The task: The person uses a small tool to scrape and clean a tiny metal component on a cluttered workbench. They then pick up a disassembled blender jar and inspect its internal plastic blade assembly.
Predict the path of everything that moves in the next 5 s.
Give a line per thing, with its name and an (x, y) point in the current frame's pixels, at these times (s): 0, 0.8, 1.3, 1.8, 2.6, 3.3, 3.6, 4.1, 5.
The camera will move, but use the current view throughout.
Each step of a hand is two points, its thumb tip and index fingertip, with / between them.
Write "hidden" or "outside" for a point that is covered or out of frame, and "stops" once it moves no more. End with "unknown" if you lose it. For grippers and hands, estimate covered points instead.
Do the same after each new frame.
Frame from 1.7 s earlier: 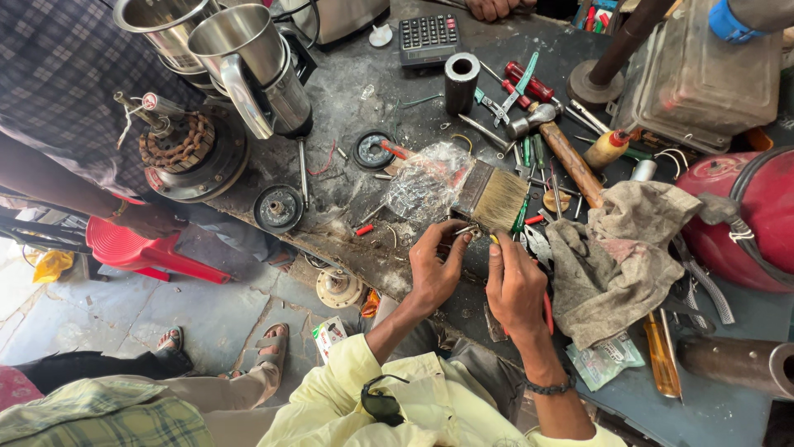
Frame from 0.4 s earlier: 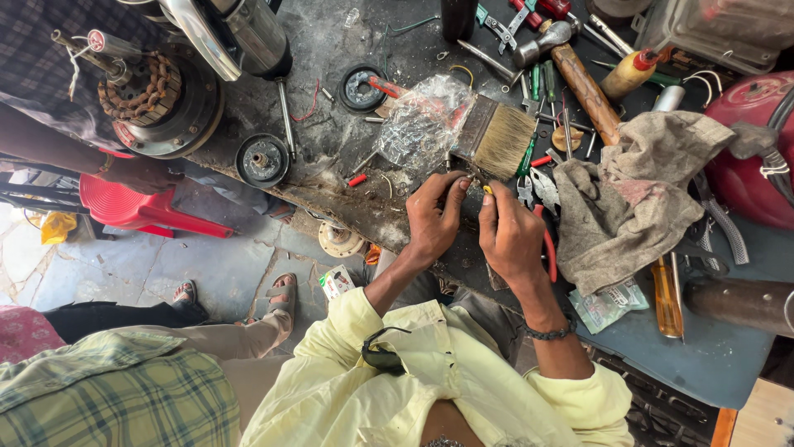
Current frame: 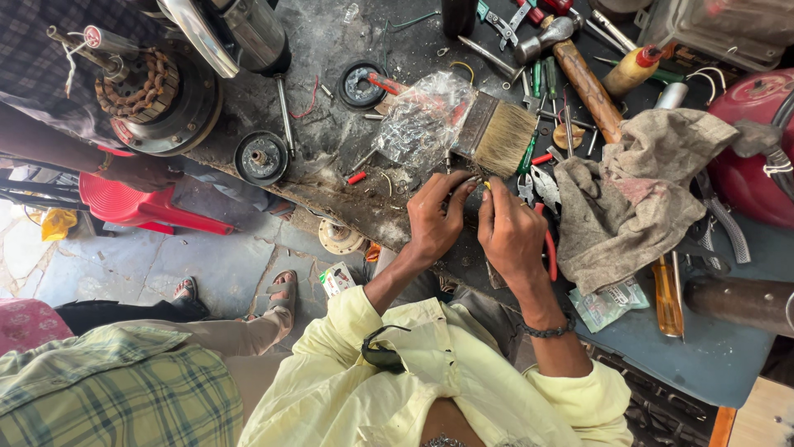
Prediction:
left hand: (467, 184)/(467, 172) (461, 182)/(460, 172) (454, 175)/(459, 185) (464, 183)/(466, 186) (463, 179)/(462, 170) (469, 189)/(469, 175) (474, 194)/(475, 178) (472, 190)/(473, 177) (469, 187)/(468, 182)
right hand: (485, 193)/(492, 176) (478, 198)/(485, 191) (477, 199)/(482, 194) (481, 199)/(486, 192) (480, 199)/(486, 193) (484, 197)/(490, 190) (489, 195)/(494, 187) (486, 196)/(491, 186) (482, 199)/(487, 190)

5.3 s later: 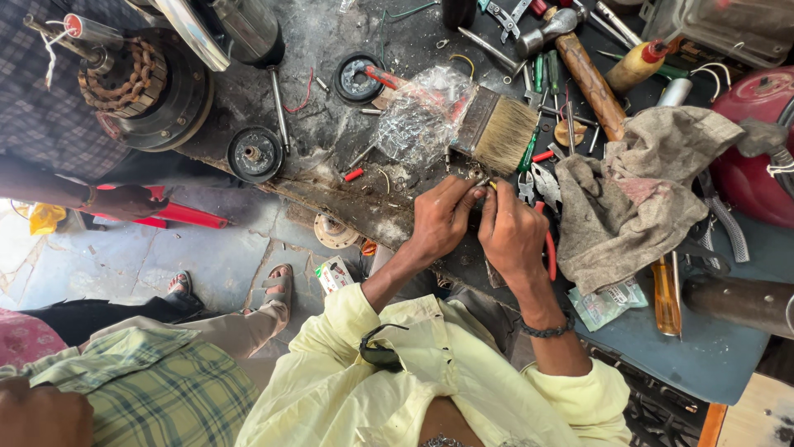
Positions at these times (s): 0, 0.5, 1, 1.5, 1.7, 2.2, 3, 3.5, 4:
small yellow scraping blade: (491, 184) (482, 186) (480, 187) (487, 186) (483, 188) (478, 193) (488, 189) stops
tiny metal pin component: (481, 183) (466, 174) (464, 175) (477, 182) (471, 178) (463, 173) (480, 181) stops
left hand: (476, 190)/(476, 182) (464, 179)/(462, 166) (465, 182)/(465, 165) (473, 189)/(473, 175) (468, 183)/(468, 169) (462, 179)/(462, 163) (476, 188)/(476, 175) stops
right hand: (488, 191)/(493, 182) (479, 194)/(486, 185) (478, 195)/(485, 189) (483, 194)/(490, 184) (479, 196)/(487, 186) (474, 199)/(481, 194) (483, 193)/(489, 187) (483, 193)/(490, 180) (485, 191)/(491, 179)

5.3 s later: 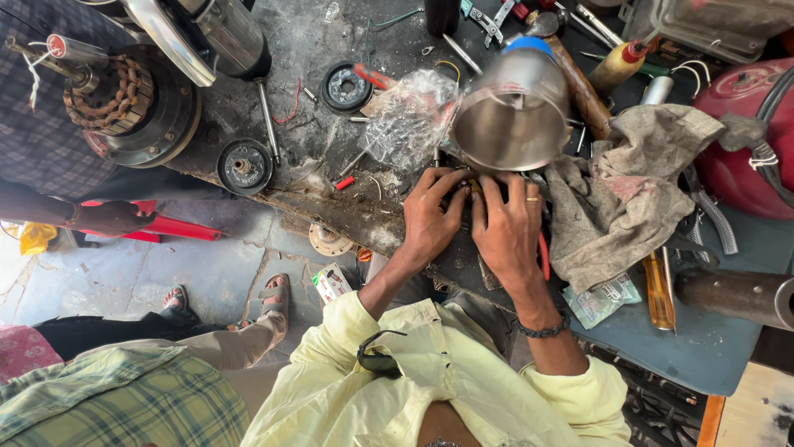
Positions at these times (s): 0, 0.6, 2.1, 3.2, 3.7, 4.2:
small yellow scraping blade: (473, 183) (475, 184) (488, 200) (488, 200) (488, 200) hidden
steel blender jar with blue base: (515, 109) (515, 109) (515, 109) (420, 111) (443, 148) (492, 199)
left hand: (465, 188)/(468, 169) (463, 187)/(464, 166) (468, 165)/(461, 136) (416, 141)/(428, 154) (434, 179)/(443, 188) (452, 227)/(463, 222)
right hand: (477, 197)/(484, 176) (478, 195)/(486, 175) (483, 191)/(491, 182) (483, 205)/(548, 178) (473, 221)/(553, 184) (478, 243)/(558, 178)

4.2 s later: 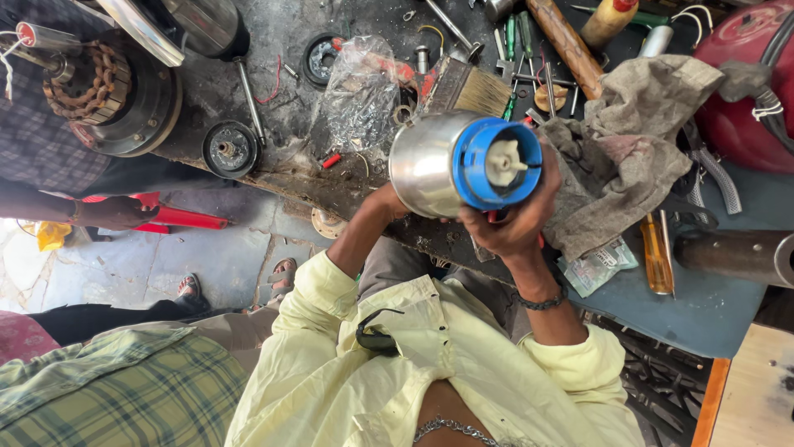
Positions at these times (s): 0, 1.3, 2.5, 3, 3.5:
steel blender jar with blue base: (462, 164) (431, 183) stops
left hand: (445, 201)/(455, 195) (439, 193)/(449, 174) (443, 205)/(454, 180) (443, 206)/(455, 176) (443, 205)/(455, 171)
right hand: (462, 214)/(543, 142) (429, 222)/(486, 178) (439, 222)/(492, 189) stops

